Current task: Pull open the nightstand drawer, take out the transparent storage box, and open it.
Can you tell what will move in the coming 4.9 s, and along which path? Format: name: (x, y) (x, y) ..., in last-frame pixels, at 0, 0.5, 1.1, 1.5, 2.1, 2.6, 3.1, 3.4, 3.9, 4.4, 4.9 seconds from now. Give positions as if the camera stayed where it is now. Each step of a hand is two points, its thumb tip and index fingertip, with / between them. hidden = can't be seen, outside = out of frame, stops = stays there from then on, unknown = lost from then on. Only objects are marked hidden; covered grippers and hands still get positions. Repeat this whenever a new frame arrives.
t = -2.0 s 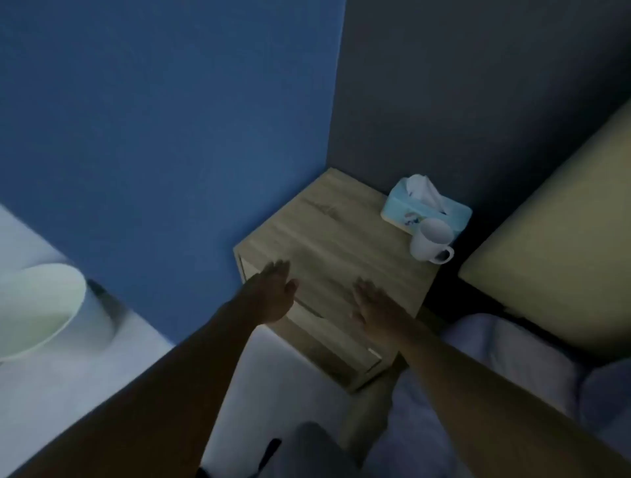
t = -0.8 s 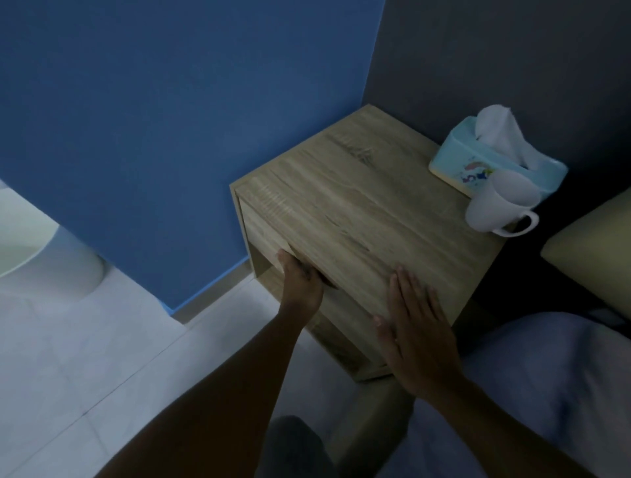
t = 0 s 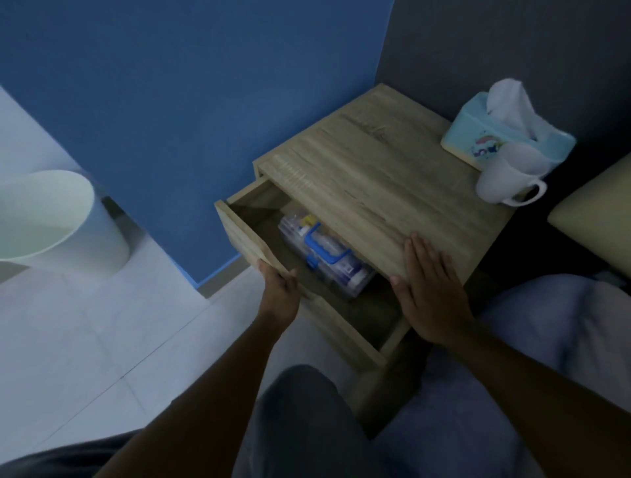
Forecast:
wooden nightstand drawer: (306, 276) (277, 296) (299, 293) stops
clear storage box with blue handle: (325, 252) (325, 252) (325, 252) (307, 272) (294, 268) (301, 207) (330, 158) (331, 159) (326, 148) stops
round pink jar cap: hidden (307, 259) (307, 259) (307, 259) (295, 251) (306, 186) hidden hidden hidden hidden hidden
left hand: (295, 270)/(264, 252) (259, 300)/(226, 284) (256, 264)/(244, 223) (273, 237)/(268, 224) (256, 226)/(257, 232) (235, 143)/(238, 135) (278, 101)/(286, 108) (281, 104)/(287, 109) (271, 130)/(269, 142) (306, 149)/(298, 164) (295, 161)/(294, 157)
right hand: (397, 276)/(412, 245) (394, 275)/(410, 245) (336, 321)/(344, 275) (310, 301)/(350, 273) (299, 307)/(341, 274) (308, 251)/(370, 205) (344, 177)/(396, 143) (344, 174)/(391, 143) (349, 155)/(379, 119) (355, 164)/(377, 135) (353, 166)/(378, 134)

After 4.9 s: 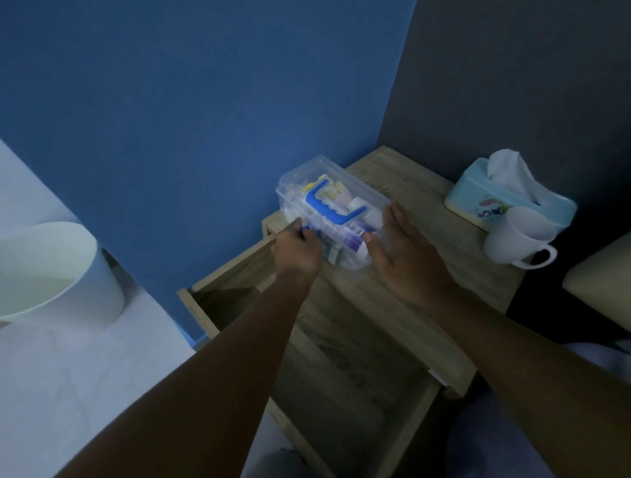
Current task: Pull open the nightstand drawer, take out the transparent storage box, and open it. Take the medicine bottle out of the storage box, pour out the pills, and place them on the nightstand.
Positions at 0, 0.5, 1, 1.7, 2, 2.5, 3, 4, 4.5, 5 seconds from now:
small clear pill jar: hidden hidden hidden hidden hidden hidden hidden (434, 213) (455, 242) (445, 257)
round pink jar cap: hidden hidden (343, 199) (343, 199) (343, 199) hidden hidden (444, 205) (469, 234) (455, 249)
left hand: (306, 225)/(304, 219) (322, 245)/(310, 218) (312, 247)/(311, 197) (304, 246)/(310, 197) (304, 244)/(310, 197) (307, 244)/(310, 198) (309, 243)/(311, 198) (414, 201)/(426, 212) (444, 221)/(470, 239) (430, 237)/(452, 254)
right hand: (366, 233)/(388, 201) (356, 245)/(385, 201) (418, 172)/(401, 154) (421, 191)/(465, 153) (427, 183)/(454, 154) (338, 197)/(332, 188) (342, 199)/(341, 205) (449, 198)/(436, 196) (492, 238)/(461, 219) (459, 264)/(447, 206)

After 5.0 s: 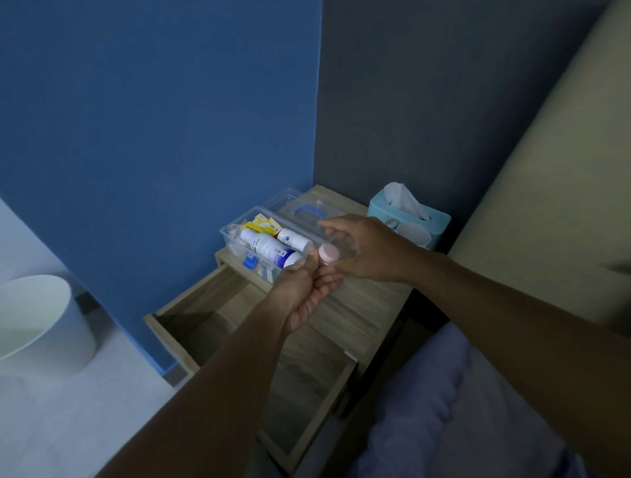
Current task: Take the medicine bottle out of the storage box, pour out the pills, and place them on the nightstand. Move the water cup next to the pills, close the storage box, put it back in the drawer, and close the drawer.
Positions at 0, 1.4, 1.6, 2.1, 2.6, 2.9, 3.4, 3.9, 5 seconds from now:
small clear pill jar: (325, 260) (333, 302) (334, 308) stops
round pink jar cap: (328, 253) (359, 318) stops
white mug: (412, 237) (412, 237) (412, 237) (412, 237) (412, 237) (408, 242) (407, 242) (378, 256) (361, 271)
left hand: (315, 248)/(334, 258) (339, 303)/(336, 293) (338, 311)/(337, 294) (344, 317)/(337, 289) (323, 313)/(326, 278) (322, 313)/(325, 280) (320, 314)/(326, 279) (320, 311)/(326, 279) (320, 317)/(325, 282)
right hand: (324, 262)/(319, 226) (355, 323)/(362, 308) (358, 331)/(364, 314) (355, 331)/(365, 309) (388, 274)/(399, 251) (399, 244)/(429, 221) (394, 240)/(419, 227) (365, 261)/(386, 241) (349, 283)/(376, 253)

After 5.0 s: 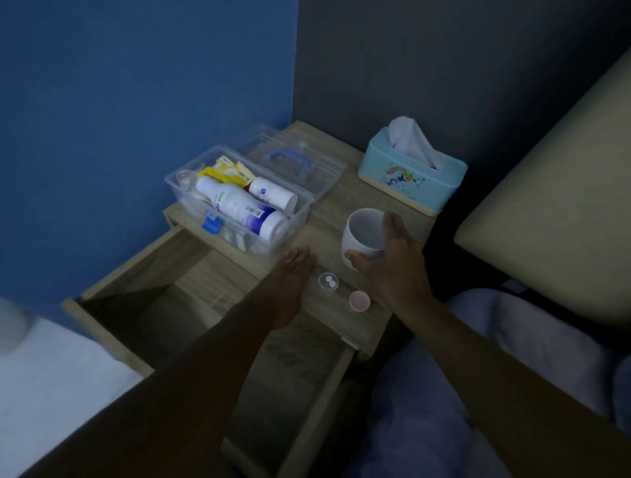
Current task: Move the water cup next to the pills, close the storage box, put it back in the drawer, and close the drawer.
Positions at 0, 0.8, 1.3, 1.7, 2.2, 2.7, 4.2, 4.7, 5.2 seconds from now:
left hand: (308, 294)/(314, 248) (191, 228)/(183, 180) (203, 230)/(188, 175) (191, 243)/(181, 187) (195, 246)/(190, 200) (209, 248)/(203, 214) (207, 210)/(205, 205) (210, 236)/(209, 211) (225, 252)/(197, 206)
right hand: (348, 253)/(383, 212) (308, 172)/(335, 151) (338, 148)/(337, 156) (323, 132)/(326, 120) (270, 222)/(273, 193) (249, 217)/(262, 188) (263, 227)/(266, 204) stops

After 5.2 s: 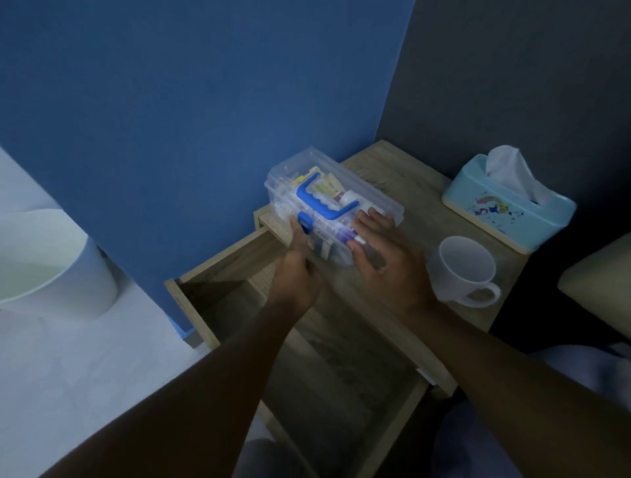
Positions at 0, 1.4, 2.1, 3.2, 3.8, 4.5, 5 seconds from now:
wooden nightstand drawer: (301, 347) (301, 347) (301, 347) (301, 347) (301, 347) (283, 365) (300, 348)
clear storage box with blue handle: (332, 205) (327, 210) (254, 400) (300, 349) (299, 359) (301, 395) (301, 395)
left hand: (311, 259)/(293, 212) (283, 171)/(279, 173) (243, 261)/(231, 272) (269, 307)/(266, 283) (275, 339)/(276, 287) (257, 371)/(215, 317) (278, 355)/(234, 303)
right hand: (355, 241)/(359, 219) (339, 244)/(382, 210) (286, 380)/(341, 340) (305, 389)/(332, 345) (315, 383)/(331, 341) (406, 395)/(413, 347) (399, 383)/(409, 344)

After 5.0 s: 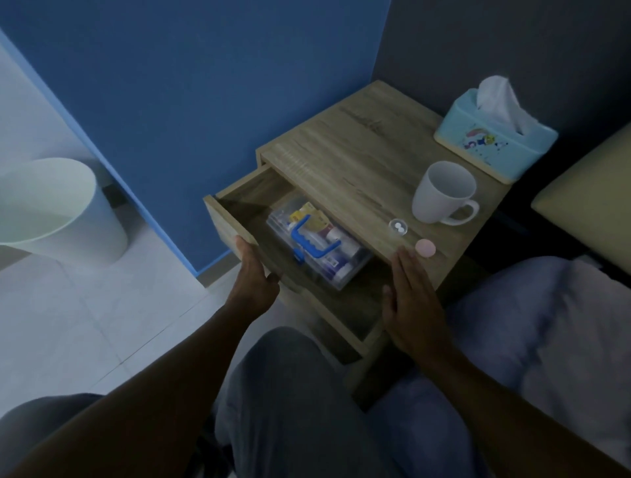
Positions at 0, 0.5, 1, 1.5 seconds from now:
wooden nightstand drawer: (304, 266) (311, 248) (323, 238) (323, 236)
left hand: (285, 271)/(244, 228) (310, 243)/(276, 218) (332, 221)/(298, 204) (338, 219)/(305, 201)

